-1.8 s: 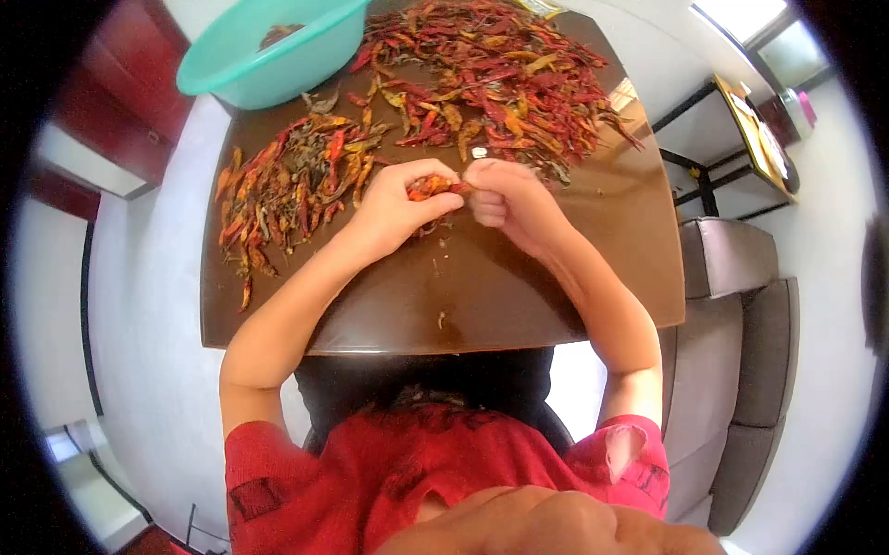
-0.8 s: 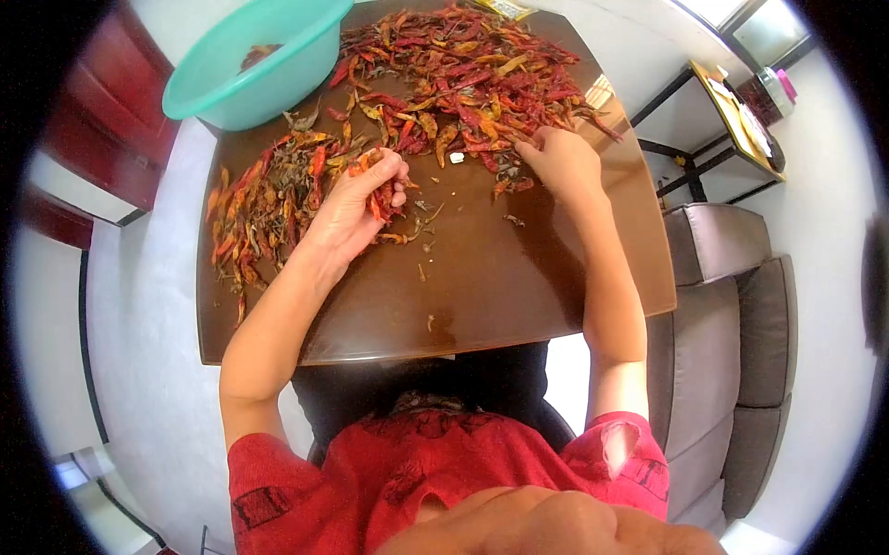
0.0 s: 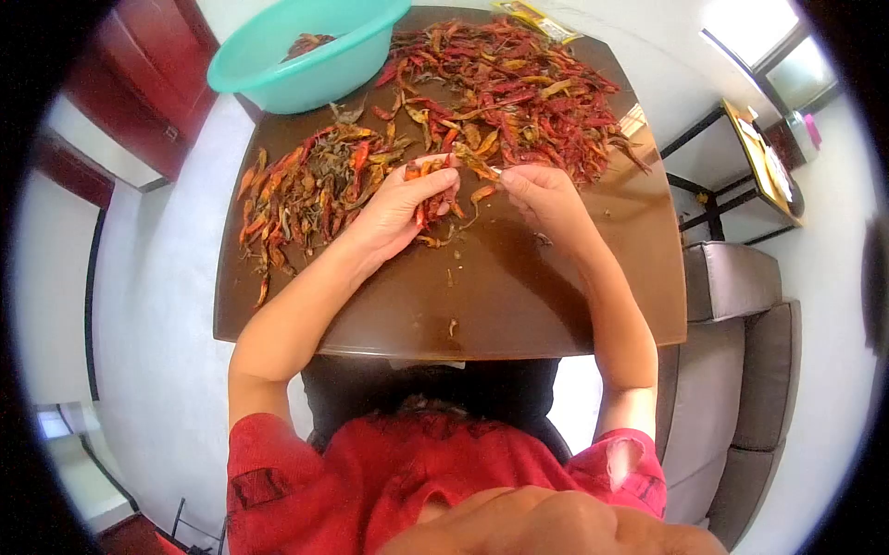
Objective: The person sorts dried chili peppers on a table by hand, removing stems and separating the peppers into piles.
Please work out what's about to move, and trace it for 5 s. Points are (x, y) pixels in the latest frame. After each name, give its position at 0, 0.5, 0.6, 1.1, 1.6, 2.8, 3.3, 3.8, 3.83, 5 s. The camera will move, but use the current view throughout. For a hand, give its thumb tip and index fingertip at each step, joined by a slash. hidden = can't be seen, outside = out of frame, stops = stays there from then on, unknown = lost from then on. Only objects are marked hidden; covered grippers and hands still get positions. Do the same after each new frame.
bunch of dried red and orange chilies: (432, 197) (432, 199) (434, 202) (357, 150) (410, 165) (425, 202) (429, 204) (431, 218) (430, 218) hidden
yellow-orange dried chili: (475, 162) (460, 185) (462, 186) hidden hidden hidden hidden hidden hidden hidden
slender red dried chili: hidden hidden hidden hidden hidden (523, 164) (487, 149) (449, 174) (446, 173) hidden
left hand: (452, 169)/(458, 167) (454, 173)/(454, 171) (455, 175)/(454, 176) (360, 160)/(349, 143) (443, 174)/(446, 164) (456, 177)/(441, 182) (453, 172)/(462, 177) (452, 180)/(452, 188) (448, 176)/(448, 185) (441, 90)/(436, 69)
right hand: (503, 175)/(500, 190) (472, 203)/(469, 223) (480, 191)/(478, 213) (503, 193)/(504, 187) (487, 187)/(485, 195) (545, 170)/(545, 157) (504, 172)/(495, 188) (454, 233)/(460, 229) (449, 244)/(454, 239) (594, 155)/(597, 161)

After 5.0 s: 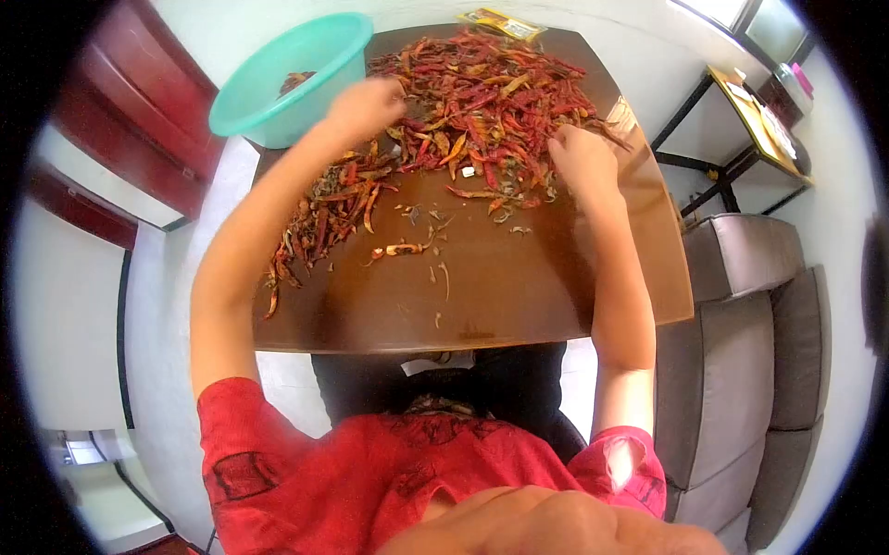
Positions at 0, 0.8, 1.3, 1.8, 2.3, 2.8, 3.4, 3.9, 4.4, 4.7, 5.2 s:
small orange dried chili: hidden hidden hidden hidden hidden hidden (345, 199) (345, 199) (369, 190) (382, 186) (366, 194)
left hand: (405, 107)/(399, 89) (458, 212)/(465, 176) (386, 253)/(391, 243) (426, 226)/(434, 208) (405, 199)/(406, 191) (423, 179)/(433, 181) (345, 152)/(360, 160) (365, 161)/(385, 165) (392, 180)/(403, 184) (356, 162)/(357, 168) (385, 172)/(393, 183)
right hand: (555, 138)/(562, 144) (567, 133)/(566, 122) (503, 145)/(502, 138) (500, 175)/(504, 175) (466, 176)/(467, 170) (439, 174)/(436, 189) (379, 195)/(381, 184) (442, 200)/(461, 201) (411, 203)/(419, 210) (428, 185)/(439, 181) (418, 203)/(423, 201)

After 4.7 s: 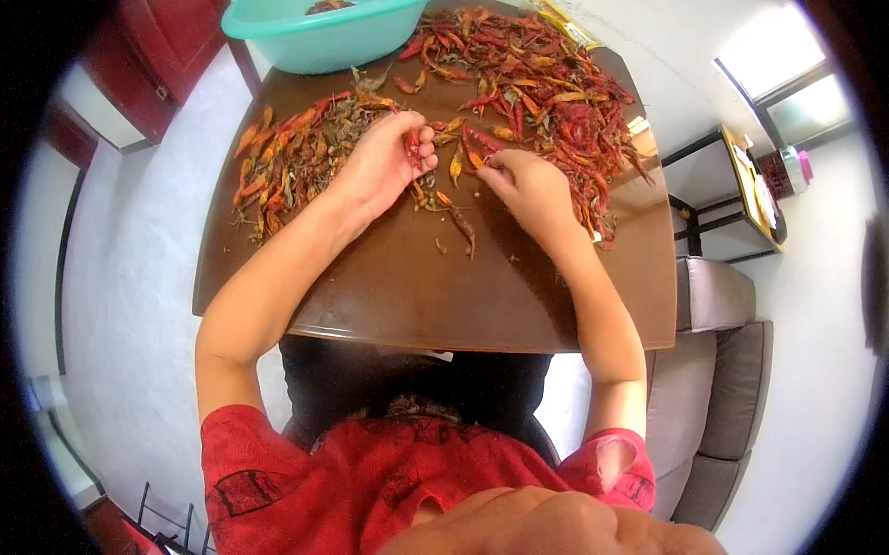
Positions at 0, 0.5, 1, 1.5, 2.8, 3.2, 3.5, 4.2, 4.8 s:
bunch of dried red chilies: (414, 147) (437, 137) (414, 157) (423, 156) (418, 156) (427, 157) (448, 154) (425, 141) (396, 139)
small orange dried chili: (475, 158) (464, 163) (426, 150) hidden hidden hidden hidden hidden hidden
dark red dried chili: (485, 140) (485, 140) (485, 140) (485, 140) (485, 140) (479, 133) (464, 153) hidden hidden
left hand: (420, 115)/(418, 122) (458, 140)/(458, 154) (420, 119)/(430, 136) (456, 139)/(470, 150) (431, 120)/(443, 142) (454, 137)/(467, 141) (469, 164)/(474, 155) (451, 131)/(459, 147) (403, 92)/(407, 111)
right hand: (490, 168)/(498, 166) (478, 185)/(481, 183) (502, 172)/(508, 165) (517, 156)/(509, 165) (503, 154)/(508, 144) (500, 150)/(501, 152) (476, 169)/(475, 182) (468, 174)/(467, 195) (500, 153)/(490, 133)

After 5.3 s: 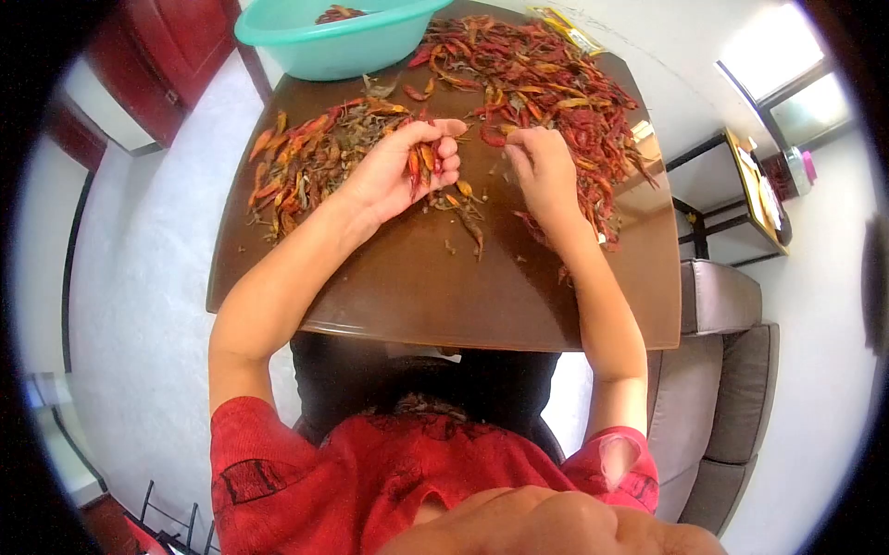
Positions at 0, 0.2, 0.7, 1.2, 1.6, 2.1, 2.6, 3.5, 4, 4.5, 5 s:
bunch of dried red chilies: (422, 161) (440, 159) (469, 174) (432, 179) (447, 200) (457, 184) (449, 186) (466, 176) (445, 196) stops
curved red dried chili: (492, 136) (489, 136) (477, 170) hidden hidden hidden hidden hidden hidden hidden hidden
long brownish dried chili: hidden hidden hidden (545, 232) (545, 232) (545, 232) (545, 232) (545, 232) (545, 232) (545, 232) (522, 185)
wrinkled red dried chili: hidden hidden hidden hidden hidden hidden (533, 198) (533, 198) (533, 171) (480, 182) (465, 189)
left hand: (439, 124)/(462, 127) (471, 149)/(482, 144) (475, 180)/(476, 168) (453, 128)/(445, 153) (475, 162)/(473, 185) (488, 183)/(493, 174) (479, 170)/(479, 172) (487, 186)/(492, 178) (478, 171)/(491, 171) (474, 162)/(482, 178) (463, 166)/(471, 172)
right hand: (515, 151)/(513, 143) (505, 156)/(505, 151) (489, 162)/(485, 167) (564, 183)/(566, 168) (547, 213)/(546, 201) (516, 176)/(511, 185) (556, 163)/(549, 166) (571, 150)/(573, 162) (540, 185)/(538, 177) (539, 185)/(539, 204) (531, 216)/(538, 228)

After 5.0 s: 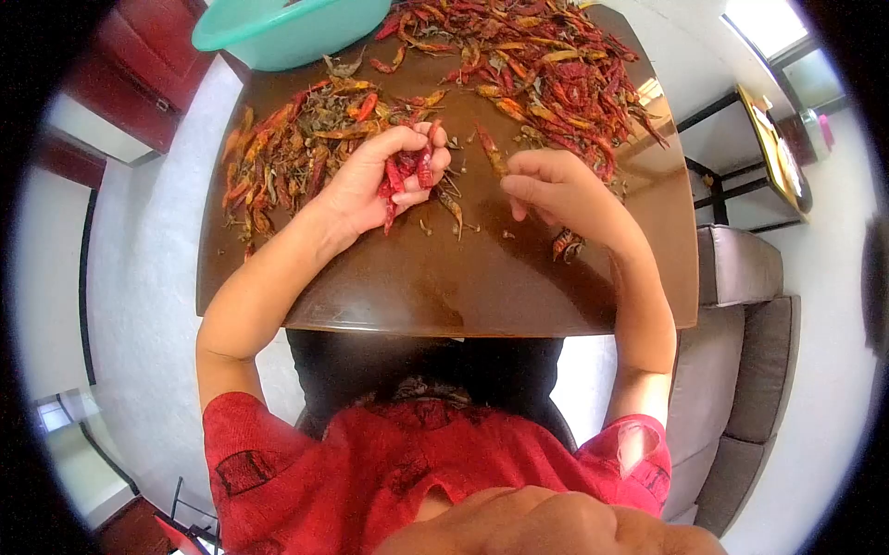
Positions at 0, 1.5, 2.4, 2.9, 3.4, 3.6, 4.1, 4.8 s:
bunch of dried red chilies: (403, 169) outside hidden hidden hidden hidden hidden hidden
left hand: (422, 137)/(432, 143) outside (573, 200)/(602, 171) (468, 204)/(504, 187) (493, 170)/(504, 163) (526, 152)/(535, 147) (507, 137)/(518, 127) (502, 128)/(518, 141)
right hand: (510, 187)/(520, 200) (629, 103)/(626, 96) (621, 143)/(620, 151) (615, 157)/(621, 176) (600, 138)/(604, 138) (576, 161)/(581, 155) (542, 160)/(551, 161) (543, 142)/(540, 154)

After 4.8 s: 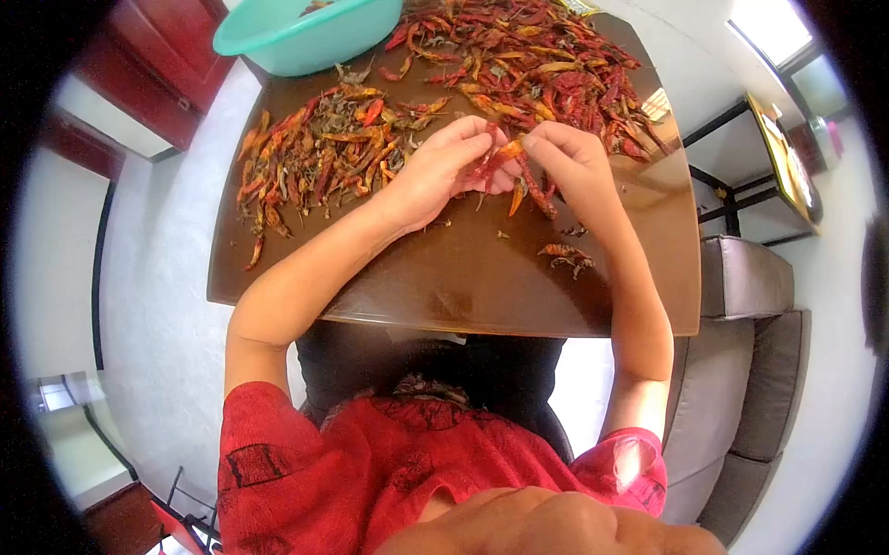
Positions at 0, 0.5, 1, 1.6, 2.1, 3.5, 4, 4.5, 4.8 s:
small bunch of dried chilies: (481, 164) (489, 151) (478, 189) (429, 92) (431, 120) (448, 141) (420, 105) (455, 127) (463, 159)
short red dried chili: hidden hidden hidden hidden hidden (516, 160) (518, 160) (501, 141) (481, 154)
left hand: (491, 131)/(507, 143) (493, 139)/(498, 156) (504, 167)/(496, 187) (427, 78)/(450, 85) (457, 107)/(448, 114) (461, 100)/(482, 110) (444, 86)/(429, 107) (485, 130)/(499, 125) (492, 149)/(495, 150)
right hand: (529, 144)/(529, 155) (527, 148)/(536, 166) (511, 155)/(509, 173) (504, 175)/(518, 182) (534, 151)/(544, 158) (574, 109)/(566, 118) (537, 150)/(527, 135) (520, 148)/(515, 136) (507, 158)/(509, 149)

